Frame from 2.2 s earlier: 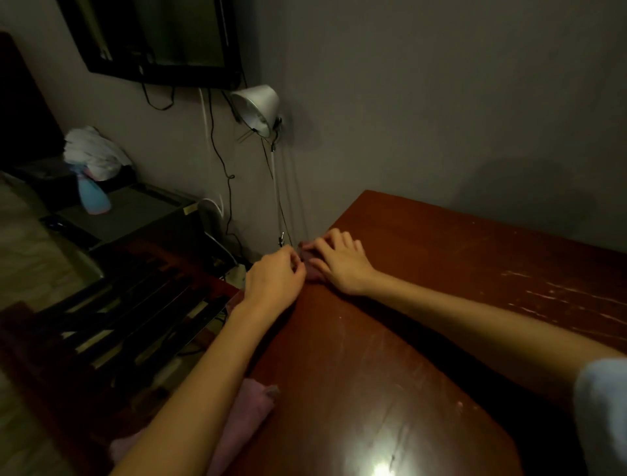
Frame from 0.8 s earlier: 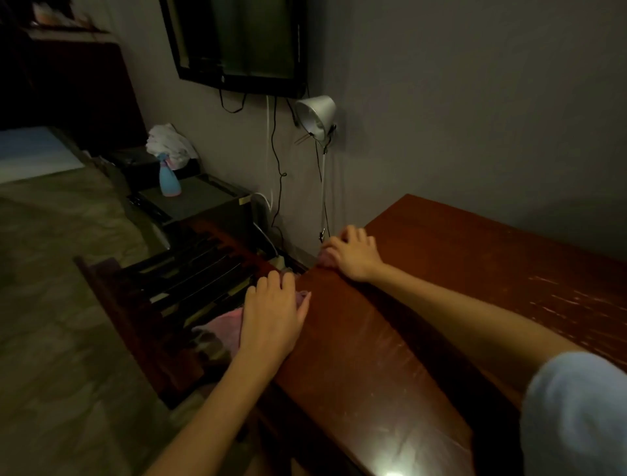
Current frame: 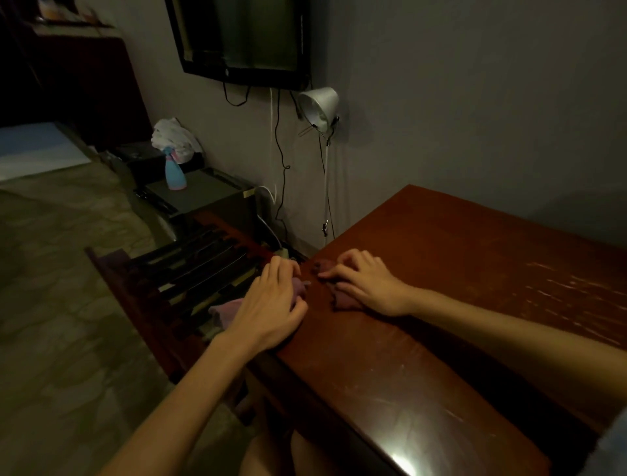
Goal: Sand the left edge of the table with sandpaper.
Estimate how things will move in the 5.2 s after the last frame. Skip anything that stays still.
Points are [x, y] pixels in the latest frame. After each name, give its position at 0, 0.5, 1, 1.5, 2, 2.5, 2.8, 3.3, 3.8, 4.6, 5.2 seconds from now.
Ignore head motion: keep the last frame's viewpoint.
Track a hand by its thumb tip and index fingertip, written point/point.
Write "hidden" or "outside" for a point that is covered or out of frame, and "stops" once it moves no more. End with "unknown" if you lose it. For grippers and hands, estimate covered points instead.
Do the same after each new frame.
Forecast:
dark maroon sandpaper: [341, 290] [330, 289] [375, 263] [388, 261] [370, 278] [330, 338] [285, 291] [305, 293] [373, 305] [336, 323] [336, 319]
pink cloth: [245, 308] [246, 306] [251, 305] [270, 301] [255, 294] [234, 287] [217, 297] [225, 300] [271, 301] stops
left hand: [304, 295]/[299, 275] [305, 297]/[303, 278] [312, 296]/[309, 276] [307, 306]/[296, 266] [272, 294]/[273, 278] [242, 287]/[241, 272] [224, 297]/[222, 283] [234, 302]/[232, 285] [286, 302]/[284, 282] [289, 299]/[280, 284] [292, 301]/[283, 283]
right hand: [336, 278]/[321, 266] [331, 281]/[318, 267] [373, 255]/[372, 240] [389, 252]/[388, 244] [372, 266]/[366, 253] [326, 320]/[306, 299] [282, 283]/[277, 269] [303, 282]/[296, 265] [373, 291]/[360, 273] [334, 315]/[330, 288] [336, 310]/[342, 287]

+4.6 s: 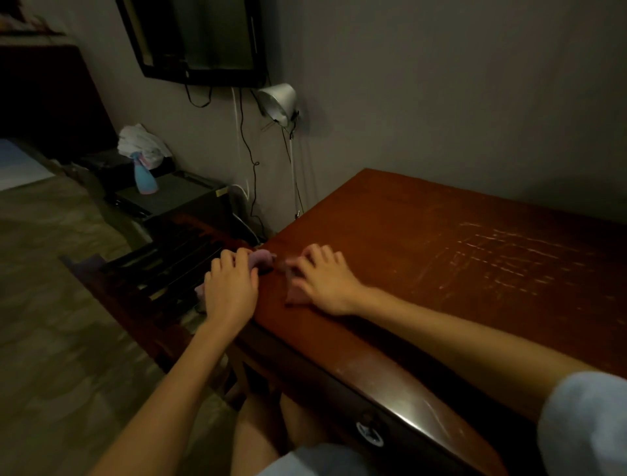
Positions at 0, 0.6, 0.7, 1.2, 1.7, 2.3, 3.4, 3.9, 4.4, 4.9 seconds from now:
dark maroon sandpaper: [296, 285] [296, 281] [287, 324] [253, 290] [317, 239] [340, 246] [345, 276] [366, 311] [373, 316] [395, 304]
pink cloth: [238, 273] [240, 272] [239, 272] [217, 272] [233, 268] [231, 270] [221, 282] stops
left hand: [253, 268]/[244, 257] [255, 270]/[247, 256] [254, 269]/[246, 255] [230, 268]/[228, 255] [244, 267]/[239, 254] [246, 269]/[237, 253] [298, 288]/[306, 273] [276, 294]/[298, 277] [296, 287]/[315, 275] [299, 285]/[313, 275]
right hand: [293, 277]/[289, 256] [294, 273]/[300, 254] [284, 312]/[279, 286] [253, 278]/[257, 260] [317, 231]/[322, 222] [342, 237]/[345, 227] [346, 263]/[344, 250] [363, 297]/[353, 279] [368, 301]/[361, 281] [395, 289]/[389, 272]

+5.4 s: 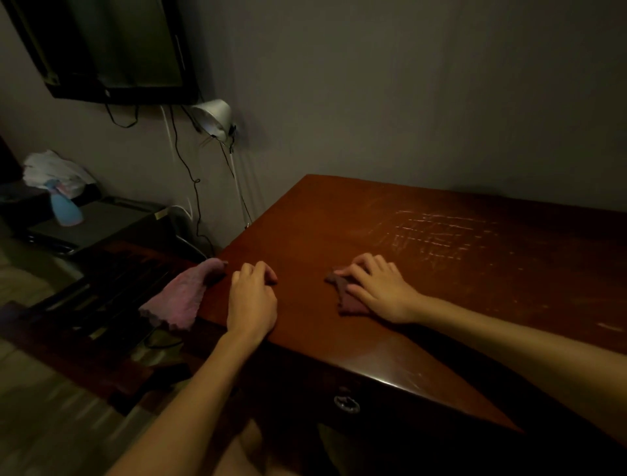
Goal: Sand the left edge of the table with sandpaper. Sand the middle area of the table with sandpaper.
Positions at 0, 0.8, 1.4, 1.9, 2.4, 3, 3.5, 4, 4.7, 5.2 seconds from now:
dark maroon sandpaper: [349, 296] [365, 249] [361, 240] [373, 238] [373, 235] [366, 211] [370, 202] [340, 221] [361, 205] [340, 207]
left hand: [261, 282]/[274, 277] [269, 277]/[281, 272] [328, 225]/[325, 226] [322, 211]/[319, 214] [319, 210]/[319, 213] [314, 208]/[316, 214] [322, 211]/[321, 216] stops
right hand: [346, 280]/[337, 265] [365, 240]/[362, 233] [361, 227]/[355, 220] [370, 225]/[364, 219] [370, 224]/[367, 215] [367, 202]/[364, 197] [371, 194]/[370, 190] [339, 210]/[332, 203] [360, 196]/[355, 190] [340, 200]/[336, 193]

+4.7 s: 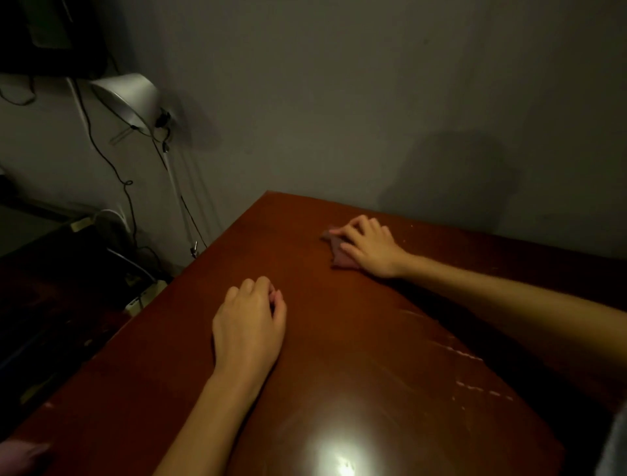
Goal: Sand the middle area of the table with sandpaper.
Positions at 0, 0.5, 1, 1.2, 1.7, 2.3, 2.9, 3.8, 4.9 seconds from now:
dark maroon sandpaper: [342, 252] [310, 257] [357, 223] [340, 282] [348, 232] [336, 250] [320, 305] outside outside
left hand: [278, 285]/[275, 295] [275, 286]/[272, 296] [277, 286]/[275, 297] [275, 287]/[271, 298] [277, 287]/[274, 299] [277, 286]/[273, 298] [270, 321]/[264, 329] [222, 468]/[218, 465] outside
right hand: [340, 241]/[335, 227] [309, 248]/[305, 233] [359, 215]/[361, 209] [337, 267]/[325, 249] [348, 223]/[346, 211] [336, 244]/[330, 229] [320, 293]/[312, 270] outside outside/[338, 417]

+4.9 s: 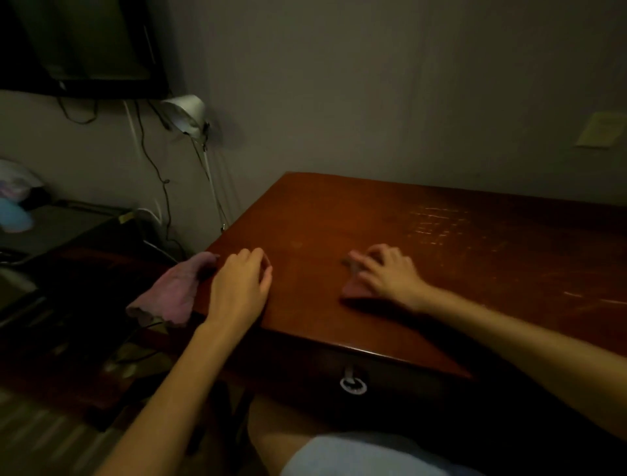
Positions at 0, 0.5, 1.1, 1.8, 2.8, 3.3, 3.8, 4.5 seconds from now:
dark maroon sandpaper: [359, 281] [254, 342] [208, 328] [211, 328] [318, 281] [463, 320] [483, 361] [460, 313]
pink cloth: [171, 292] [183, 273] [144, 260] [125, 265] [205, 277] [212, 284] stops
left hand: [270, 264]/[268, 261] [191, 270]/[186, 256] [144, 258]/[141, 245] [127, 261]/[121, 247] [230, 263]/[222, 250] [351, 271]/[350, 257] [352, 273]/[352, 263] [355, 272]/[354, 263]
right hand: [359, 267]/[352, 246] [231, 321]/[218, 290] [187, 301]/[184, 274] [186, 313]/[176, 280] [311, 269]/[316, 254] [460, 297]/[466, 272] [485, 330]/[474, 298] [457, 294]/[453, 273]

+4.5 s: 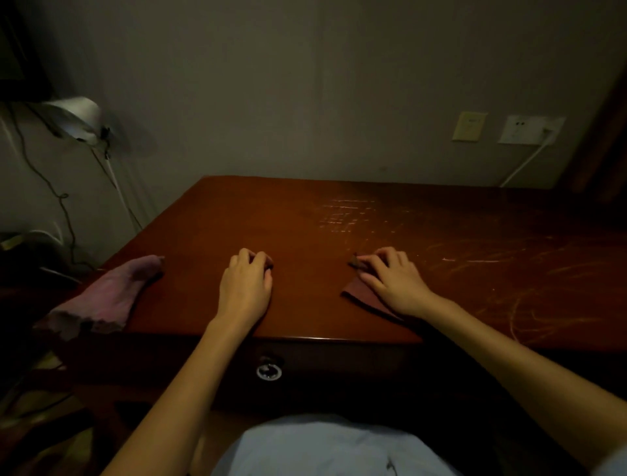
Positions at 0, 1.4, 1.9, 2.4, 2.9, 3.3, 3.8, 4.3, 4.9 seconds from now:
dark maroon sandpaper: [366, 289] [395, 271] [430, 296] [408, 305] [333, 324] [428, 298] [383, 296] [339, 293] [346, 273]
right hand: [361, 271]/[359, 254] [375, 252]/[388, 246] [417, 270]/[428, 272] [397, 277]/[401, 274] [324, 296]/[327, 290] [421, 273]/[424, 275] [366, 273]/[374, 274] [326, 276]/[331, 275] [330, 256]/[335, 257]

